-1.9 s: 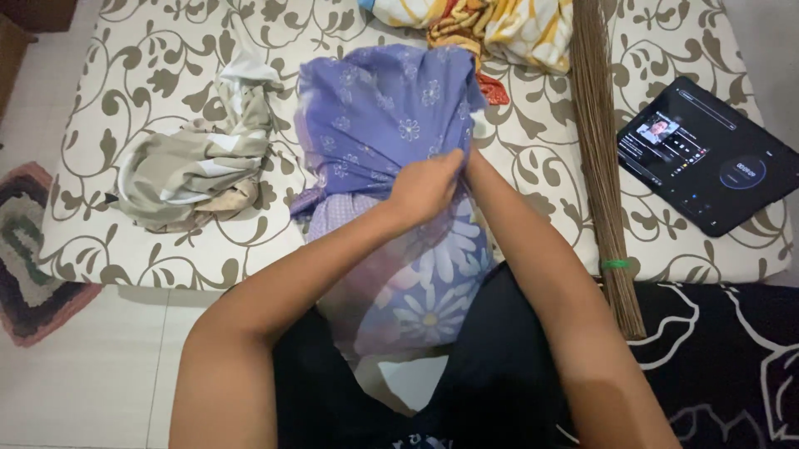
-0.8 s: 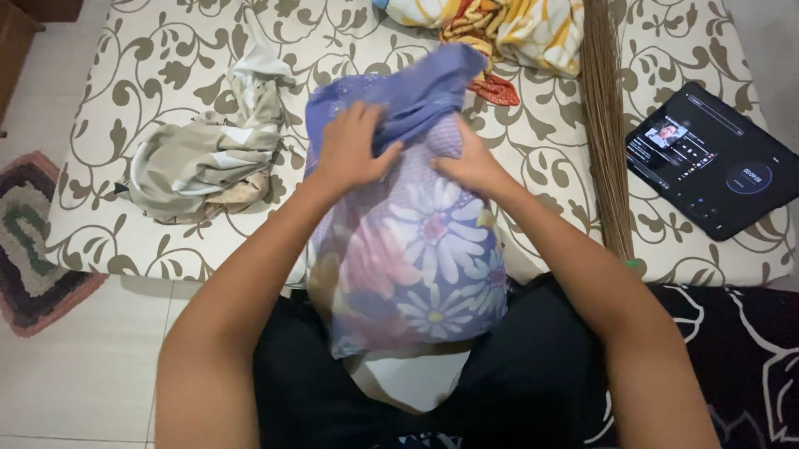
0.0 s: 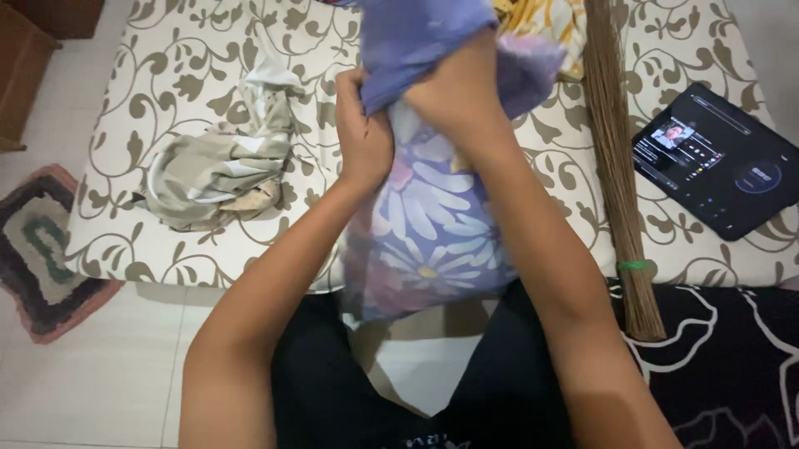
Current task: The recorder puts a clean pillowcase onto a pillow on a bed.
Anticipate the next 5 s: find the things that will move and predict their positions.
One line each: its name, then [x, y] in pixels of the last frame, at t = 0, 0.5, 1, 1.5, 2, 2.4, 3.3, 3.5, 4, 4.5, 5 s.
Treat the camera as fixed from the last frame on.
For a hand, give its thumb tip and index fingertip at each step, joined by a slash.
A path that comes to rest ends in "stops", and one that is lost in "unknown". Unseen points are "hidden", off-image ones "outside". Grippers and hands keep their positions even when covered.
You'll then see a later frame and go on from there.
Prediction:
purple and pink floral pillowcase: [424, 212] [197, 77] [314, 150] [321, 150] [334, 148] [339, 146] [346, 148] [340, 155] [374, 160] [426, 91] [429, 101]
blue pillow with small white flowers: [418, 44] [438, 151] [468, 145] [474, 150] [479, 157] [483, 162] [454, 224] [465, 226] [474, 244] [476, 208] [489, 214]
left hand: [380, 98]/[372, 75] [393, 163]/[397, 145] [408, 249]/[400, 244] [384, 184]/[379, 172] [376, 197]/[373, 185] [405, 166]/[400, 154] [432, 138]/[403, 139] [424, 120]/[394, 99] [484, 178]/[498, 177] [414, 182]/[423, 164] [420, 233]/[413, 186]
right hand: [384, 58]/[401, 25] [265, 169]/[252, 144] [411, 230]/[387, 217] [410, 199]/[403, 182] [419, 241]/[397, 188] [422, 229]/[415, 215] [422, 156]/[428, 140] [407, 175]/[411, 162] [444, 158]/[445, 147] [457, 154]/[457, 137] [439, 173]/[433, 163]

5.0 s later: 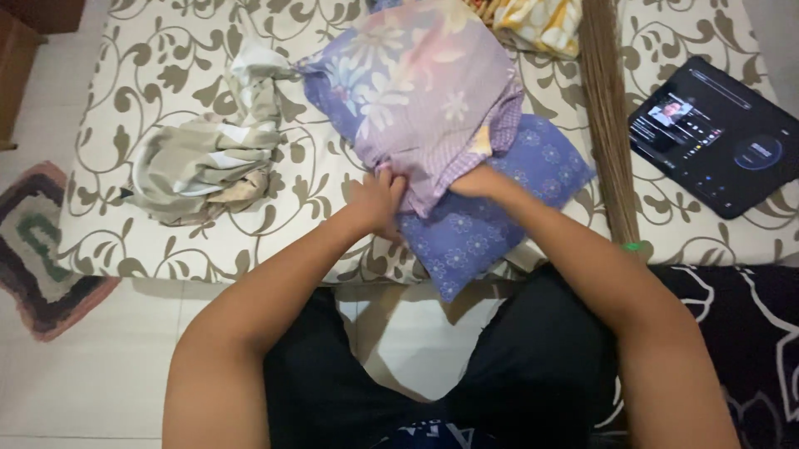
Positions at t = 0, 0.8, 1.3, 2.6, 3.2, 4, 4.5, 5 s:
purple and pink floral pillowcase: [418, 94] [438, 84] [414, 58] [400, 101] [412, 109] [413, 105] [423, 105] [407, 110]
blue pillow with small white flowers: [487, 212] [492, 197] [474, 177] [458, 220] [460, 223] [432, 230] [422, 246] [428, 246]
left hand: [413, 235]/[405, 185] [390, 145]/[383, 122] [355, 130]/[354, 109] [423, 220]/[412, 204] [449, 165]/[454, 150] [423, 186]/[436, 171] [462, 213]/[457, 197] [459, 203]/[470, 173]
right hand: [432, 170]/[427, 160] [434, 138]/[436, 111] [445, 125]/[446, 98] [510, 159]/[527, 108] [491, 191]/[489, 156] [497, 128]/[490, 125] [509, 139]/[500, 131] [489, 194]/[481, 176]

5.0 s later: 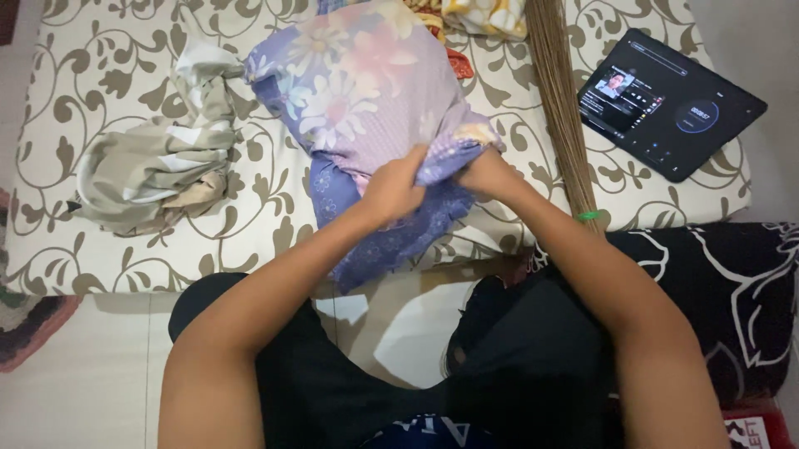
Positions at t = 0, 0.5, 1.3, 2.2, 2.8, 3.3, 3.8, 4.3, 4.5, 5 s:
purple and pink floral pillowcase: [362, 94] [350, 74] [369, 69] [377, 82] [357, 77] [369, 62] [369, 65] [366, 67] [364, 70] [365, 56]
blue pillow with small white flowers: [397, 231] [406, 205] [409, 193] [398, 198] [394, 169] [401, 154] [428, 101] [421, 52] [418, 49] [418, 23]
left hand: [422, 183]/[429, 152] [397, 126]/[402, 123] [412, 133]/[408, 120] [391, 205]/[390, 163] [394, 201]/[395, 187] [360, 163]/[363, 151] [420, 202]/[416, 197] [342, 127]/[338, 112] [336, 113]/[329, 97] [297, 107]/[284, 74]
right hand: [452, 174]/[443, 157] [443, 138]/[472, 103] [452, 203]/[463, 157] [465, 106]/[454, 97] [418, 129]/[424, 119] [445, 113]/[454, 95] [400, 150]/[393, 149] [404, 125]/[397, 123] [396, 131]/[389, 118] [398, 85]/[398, 67]

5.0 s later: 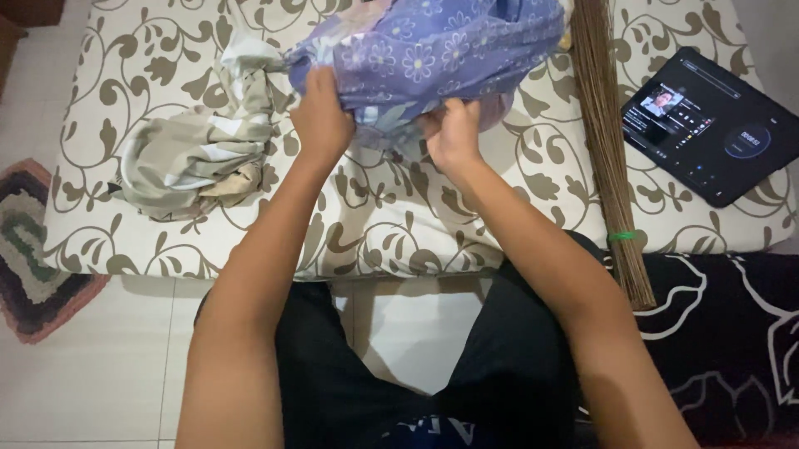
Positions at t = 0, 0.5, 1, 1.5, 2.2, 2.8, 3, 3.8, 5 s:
purple and pink floral pillowcase: [412, 60] [420, 59] [438, 119] [446, 111] [437, 124] [420, 120] [427, 136] [427, 112] [414, 119]
blue pillow with small white flowers: [468, 31] [496, 40] [532, 206] [541, 182] [534, 206] [479, 251] [500, 259] [538, 188] [509, 230]
left hand: [339, 106]/[330, 73] [411, 157]/[402, 146] [446, 135]/[435, 123] [527, 194]/[512, 152] [478, 201]/[474, 195] [488, 122]/[474, 125] [489, 179]/[508, 154] [383, 146]/[358, 113] [500, 208]/[484, 201]
right hand: [442, 91]/[444, 73] [504, 65]/[489, 54] [567, 147]/[557, 156] [548, 143]/[574, 103] [560, 121]/[564, 126] [501, 125]/[503, 131] [506, 141]/[514, 112] [530, 190]/[543, 184] [534, 128]/[522, 118]

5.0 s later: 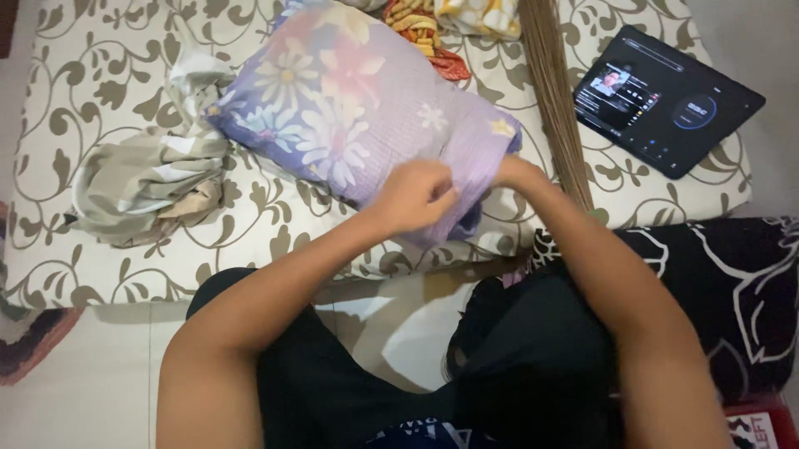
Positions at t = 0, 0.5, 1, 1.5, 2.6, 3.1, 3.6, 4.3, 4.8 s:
purple and pink floral pillowcase: [362, 118] [365, 119] [361, 122] [365, 121] [394, 101] [365, 111] [383, 101] stops
brown stick broom with green band: [552, 100] [552, 100] [552, 100] [552, 100] [552, 100] [552, 100] [552, 100] [582, 71] [458, 85]
left hand: [456, 199]/[441, 193] [473, 204]/[478, 198] [472, 198]/[464, 168] [499, 145]/[492, 144] [268, 79]/[229, 58] [281, 138]/[219, 136] [299, 137]/[279, 111] [367, 148]/[360, 102] [330, 148]/[318, 135]
right hand: [486, 113]/[474, 105] [519, 108]/[543, 84] [479, 102]/[481, 99] [486, 153]/[479, 148] [497, 43]/outside [460, 128]/[497, 96] [542, 145]/[571, 107] [575, 146]/[595, 115] [517, 176]/[518, 124]

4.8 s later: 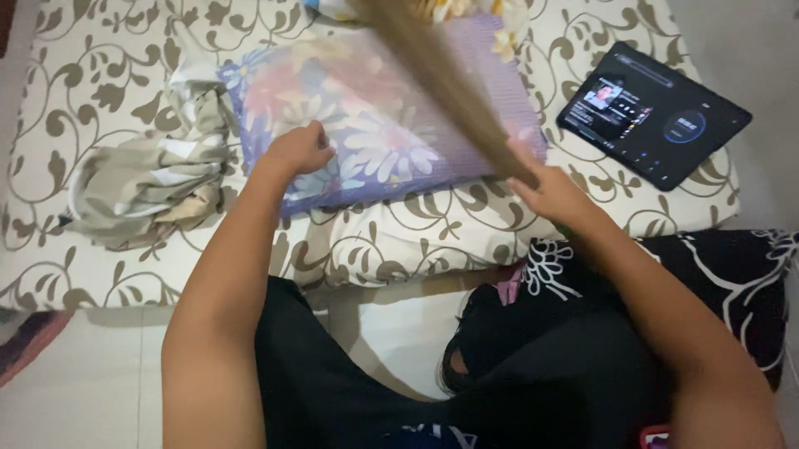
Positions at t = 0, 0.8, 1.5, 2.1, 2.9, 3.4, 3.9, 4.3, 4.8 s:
brown stick broom with green band: [456, 97] [365, 142] [401, 146] [488, 110] [560, 87] [481, 96] [428, 133] [427, 129] [484, 87]
left hand: [332, 155]/[320, 143] [304, 174]/[293, 160] [333, 181]/[319, 165] [364, 168]/[362, 142] [349, 170]/[345, 140] [385, 126]/[381, 109] [383, 162]/[398, 130] [362, 163]/[376, 127] [337, 166]/[332, 137]
right hand: [509, 186]/[510, 138] [460, 203]/[449, 169] [514, 207]/[503, 172] [583, 197]/[584, 164] [575, 166]/[596, 121] [508, 170]/[518, 126] [564, 160]/[575, 149] [491, 215]/[487, 167] [526, 172]/[531, 114]

